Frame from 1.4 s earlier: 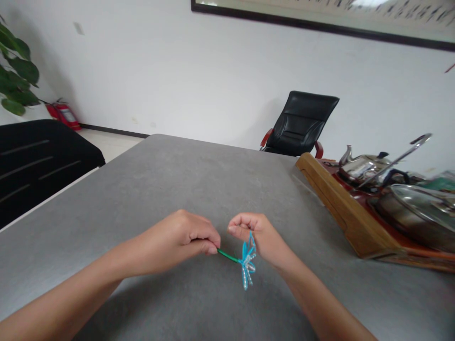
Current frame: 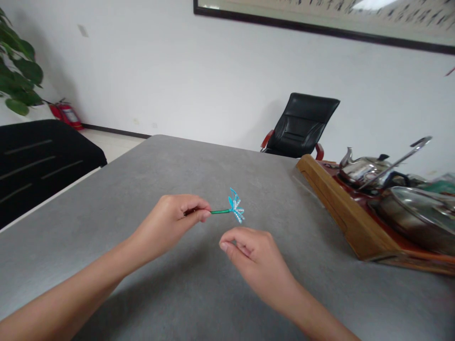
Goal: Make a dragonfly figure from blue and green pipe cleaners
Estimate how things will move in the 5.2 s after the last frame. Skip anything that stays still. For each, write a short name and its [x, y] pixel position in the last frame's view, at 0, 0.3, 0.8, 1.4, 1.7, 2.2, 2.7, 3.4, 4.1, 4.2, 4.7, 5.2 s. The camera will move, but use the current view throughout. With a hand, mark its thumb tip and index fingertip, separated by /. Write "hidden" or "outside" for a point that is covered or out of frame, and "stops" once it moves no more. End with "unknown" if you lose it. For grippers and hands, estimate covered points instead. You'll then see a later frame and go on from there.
blue and green pipe cleaner dragonfly: [232, 209] [237, 217] [240, 259] [230, 250] [228, 225] [230, 214] [240, 223] [237, 237] [236, 251] [236, 251] [226, 224] [223, 218]
left hand: [208, 212]/[210, 218] [211, 218]/[210, 225] [215, 243]/[216, 257] [208, 239]/[209, 251] [206, 223]/[208, 232] [207, 215]/[207, 221] [215, 222]/[217, 226] [210, 244]/[219, 242] [210, 241]/[218, 244] [210, 241]/[218, 243] [203, 231]/[210, 229] [203, 228]/[209, 228]
right hand: [225, 243]/[221, 253] [225, 238]/[225, 247] [229, 227]/[231, 235] [232, 229]/[234, 239] [229, 240]/[230, 251] [226, 245]/[225, 255] [222, 235]/[226, 241] [222, 237]/[227, 241] [235, 230]/[237, 235] [234, 232]/[235, 237] [226, 247]/[223, 250] [220, 241]/[220, 248]

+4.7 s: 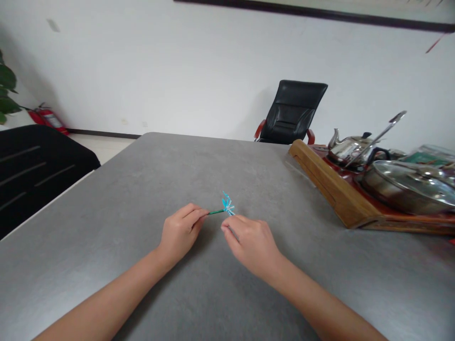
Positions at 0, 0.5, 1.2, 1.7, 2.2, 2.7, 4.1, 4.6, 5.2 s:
blue and green pipe cleaner dragonfly: [225, 208] [222, 204] [239, 235] [235, 233] [227, 212] [226, 208] [227, 213] [226, 209] [241, 241]
left hand: [205, 217]/[210, 215] [204, 214]/[210, 214] [212, 230]/[223, 231] [212, 227]/[220, 228] [205, 218]/[211, 217] [206, 218]/[211, 217] [204, 220]/[212, 218] [203, 218]/[210, 216] [212, 233]/[222, 235]
right hand: [226, 228]/[224, 232] [220, 224]/[222, 231] [229, 220]/[232, 225] [231, 218]/[232, 223] [227, 227]/[225, 231] [225, 228]/[223, 234] [231, 225]/[228, 229] [225, 226]/[226, 233] [230, 214]/[231, 218]

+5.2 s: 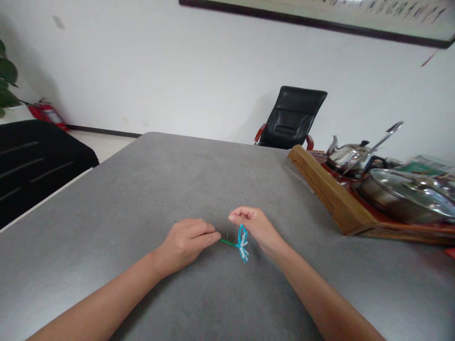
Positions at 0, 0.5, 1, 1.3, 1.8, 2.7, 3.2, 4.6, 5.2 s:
blue and green pipe cleaner dragonfly: [239, 244] [234, 233] [224, 210] [225, 210] [237, 235] [228, 220] [224, 209] [231, 229] [222, 208]
left hand: [211, 236]/[220, 238] [210, 233]/[218, 231] [203, 218]/[208, 217] [202, 218]/[208, 217] [208, 232]/[219, 233] [204, 223]/[213, 224] [203, 218]/[210, 216] [208, 227]/[214, 227] [202, 218]/[207, 215]
right hand: [229, 217]/[230, 222] [234, 217]/[234, 223] [226, 233]/[223, 239] [222, 232]/[224, 238] [226, 222]/[228, 227] [232, 224]/[229, 230] [226, 232]/[223, 238] [233, 219]/[232, 225] [226, 232]/[223, 237]

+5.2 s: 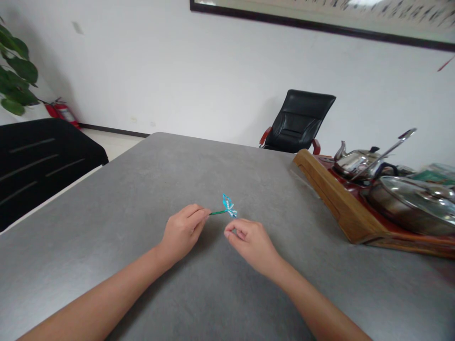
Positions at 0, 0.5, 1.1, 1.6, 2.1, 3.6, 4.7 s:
blue and green pipe cleaner dragonfly: [226, 209] [238, 234] [241, 245] [235, 231] [226, 209] [233, 225] [239, 244]
left hand: [206, 218]/[211, 216] [211, 230]/[222, 230] [213, 235]/[223, 237] [212, 228]/[218, 228] [205, 216]/[211, 214] [210, 224]/[216, 225] [212, 234]/[223, 236]
right hand: [230, 233]/[226, 238] [230, 229]/[233, 236] [236, 218]/[236, 222] [238, 219]/[237, 225] [228, 238]/[227, 245] [237, 222]/[237, 227] [234, 225]/[235, 230]

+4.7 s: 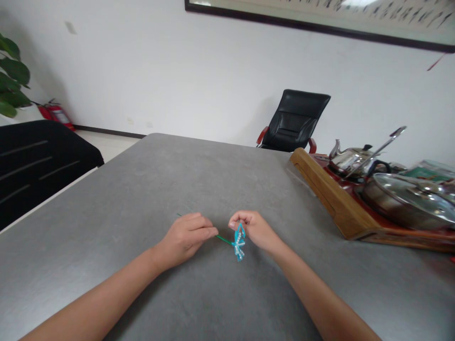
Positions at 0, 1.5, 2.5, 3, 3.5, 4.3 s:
blue and green pipe cleaner dragonfly: [236, 243] [224, 211] [235, 237] [237, 246] [231, 236] [228, 221]
left hand: [209, 234]/[220, 236] [202, 217]/[209, 216] [207, 231]/[218, 231] [209, 235]/[220, 237] [209, 230]/[216, 230] [208, 231]/[216, 227]
right hand: [230, 224]/[232, 229] [221, 243]/[221, 252] [228, 226]/[231, 230] [231, 219]/[232, 223] [231, 221]/[231, 229] [223, 246]/[224, 256]

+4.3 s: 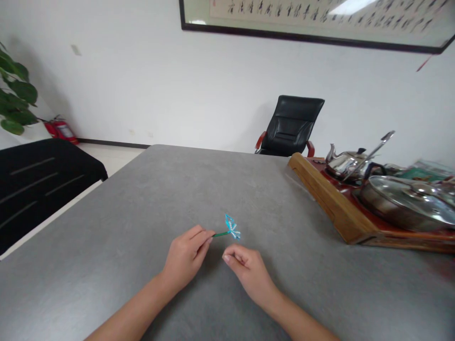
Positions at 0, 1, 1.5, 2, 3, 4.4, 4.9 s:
blue and green pipe cleaner dragonfly: [228, 231] [227, 230] [229, 236] [227, 235] [234, 244] [230, 251] [227, 238]
left hand: [209, 241]/[217, 237] [208, 240]/[215, 237] [211, 243]/[219, 239] [211, 242]/[217, 243] [216, 248]/[222, 252] [214, 250]/[217, 249] [209, 243]/[213, 241]
right hand: [225, 256]/[226, 267] [227, 253]/[229, 263] [228, 253]/[231, 264] [228, 255]/[230, 265] [229, 251]/[233, 255] [238, 254]/[233, 257] [233, 263]/[228, 265]

